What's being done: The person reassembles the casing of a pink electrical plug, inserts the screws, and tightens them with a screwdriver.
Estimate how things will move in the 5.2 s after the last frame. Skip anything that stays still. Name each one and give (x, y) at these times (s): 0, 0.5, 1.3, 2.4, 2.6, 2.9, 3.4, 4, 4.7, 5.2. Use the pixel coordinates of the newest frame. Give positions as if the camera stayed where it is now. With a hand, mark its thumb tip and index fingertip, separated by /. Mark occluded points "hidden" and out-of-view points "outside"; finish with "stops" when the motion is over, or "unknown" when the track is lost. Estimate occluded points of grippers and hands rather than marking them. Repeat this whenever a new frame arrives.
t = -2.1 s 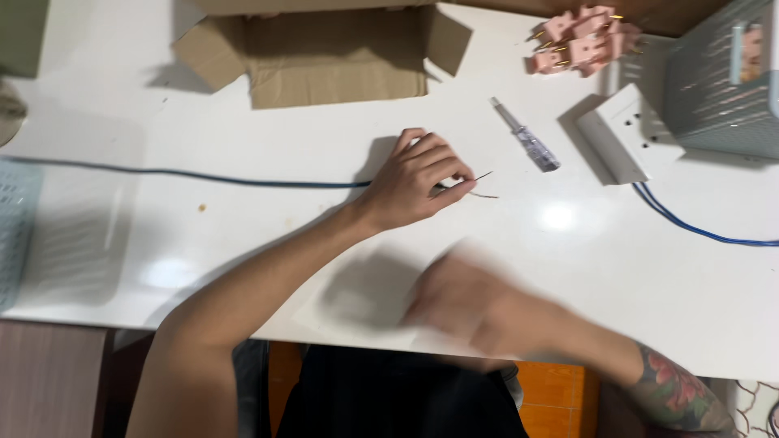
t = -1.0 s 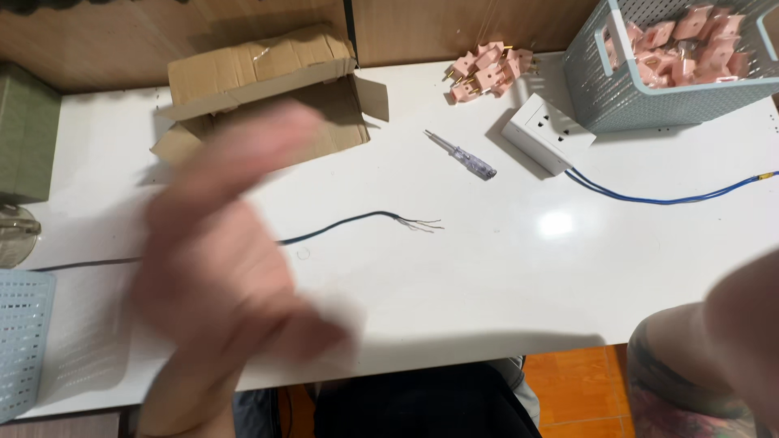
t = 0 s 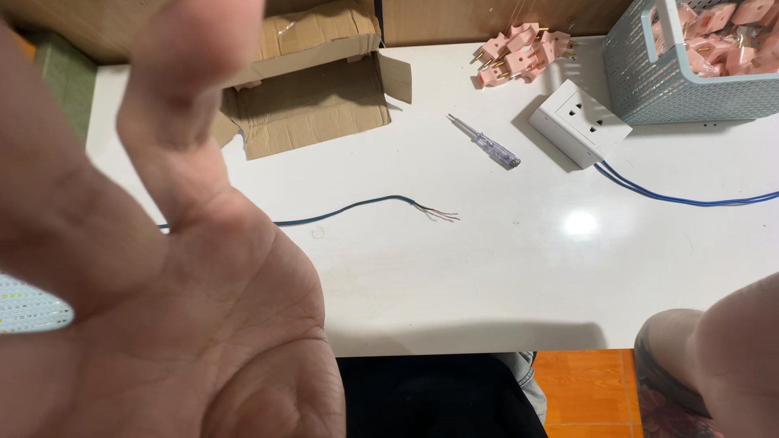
dark cable with stripped wire ends: (290, 224) (267, 219) (265, 208) stops
left hand: (395, 267)/(349, 153) (439, 223)/(439, 185) (434, 189)/(432, 186) stops
right hand: (717, 212)/(729, 141) (662, 229)/(660, 148) (456, 192)/(453, 186) (458, 193)/(455, 186) (455, 194)/(456, 190) (451, 196)/(453, 194) (448, 198)/(447, 186) (454, 198)/(455, 178) (457, 192)/(456, 190) (460, 186)/(460, 182)

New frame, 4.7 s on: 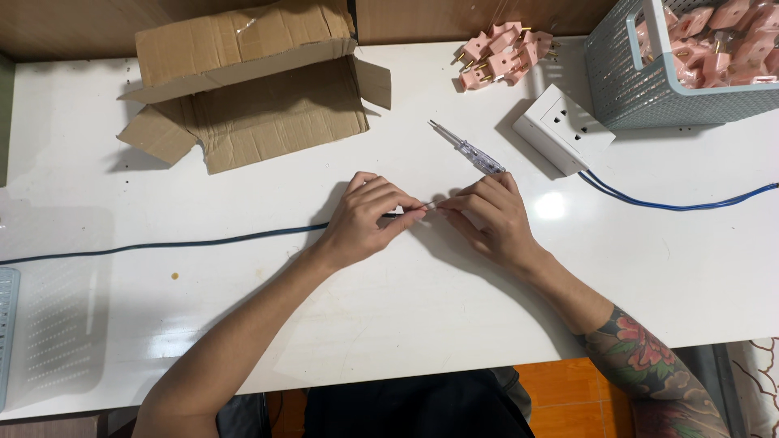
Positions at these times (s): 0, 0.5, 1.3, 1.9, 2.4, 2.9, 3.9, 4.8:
right hand: (443, 207)/(442, 205) (447, 202)/(446, 198) (443, 206)/(443, 205) (453, 205)/(456, 189) (453, 201)/(454, 199) (444, 216)/(445, 215) (440, 216)/(443, 213) (446, 213)/(447, 208)

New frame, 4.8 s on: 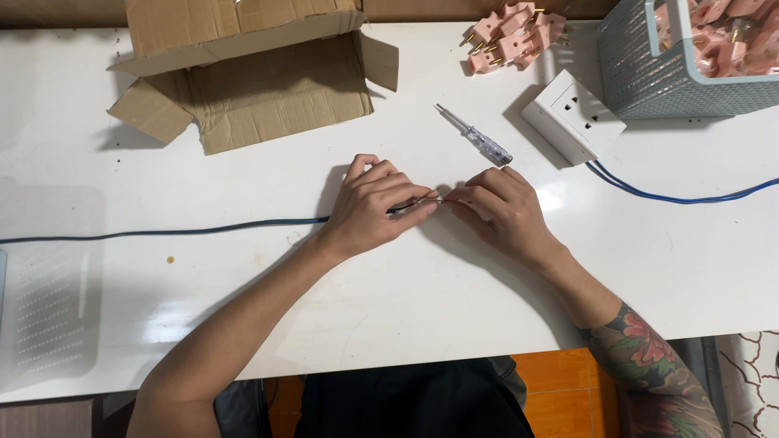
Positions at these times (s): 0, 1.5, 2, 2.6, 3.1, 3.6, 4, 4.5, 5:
dark cable with stripped wire ends: (226, 227) (225, 229) (226, 230) (224, 229) (227, 231) (229, 230) (228, 214) (229, 208) (228, 207)
left hand: (433, 205)/(430, 199) (432, 213)/(428, 214) (432, 211)/(428, 212) (436, 212)/(429, 195) (421, 206)/(418, 206) (425, 221)/(421, 226) (424, 225)/(412, 231) (423, 237)/(411, 241) (423, 238)/(412, 245)
right hand: (451, 201)/(452, 196) (447, 214)/(448, 207) (453, 207)/(449, 197) (452, 202)/(453, 200) (461, 190)/(459, 169) (449, 211)/(445, 208) (446, 218)/(441, 212) (440, 225)/(439, 220) (446, 224)/(446, 208)

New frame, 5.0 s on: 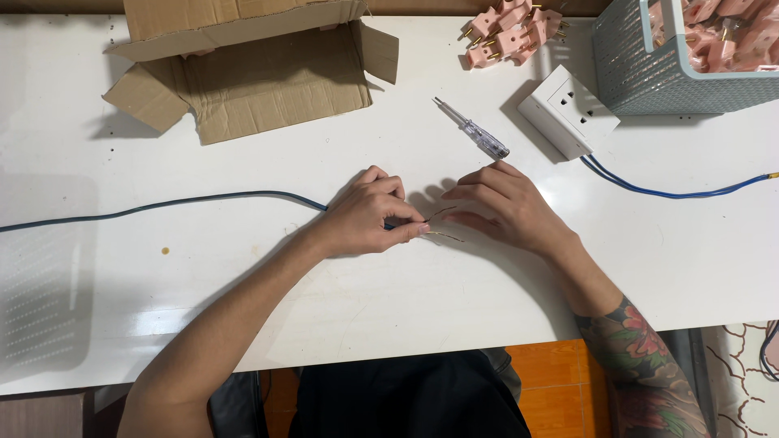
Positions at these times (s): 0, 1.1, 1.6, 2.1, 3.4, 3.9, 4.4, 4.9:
left hand: (421, 229)/(410, 237) (423, 227)/(411, 236) (424, 231)/(414, 236) (427, 228)/(414, 237) (425, 212)/(417, 215) (424, 207)/(419, 207) (427, 209)/(419, 208) (422, 201)/(414, 199)
right hand: (445, 215)/(445, 199) (454, 209)/(454, 205) (453, 211)/(454, 213) (454, 207)/(450, 200) (455, 207)/(458, 205) (459, 206)/(459, 195) (457, 203)/(459, 202) (465, 194)/(459, 185)

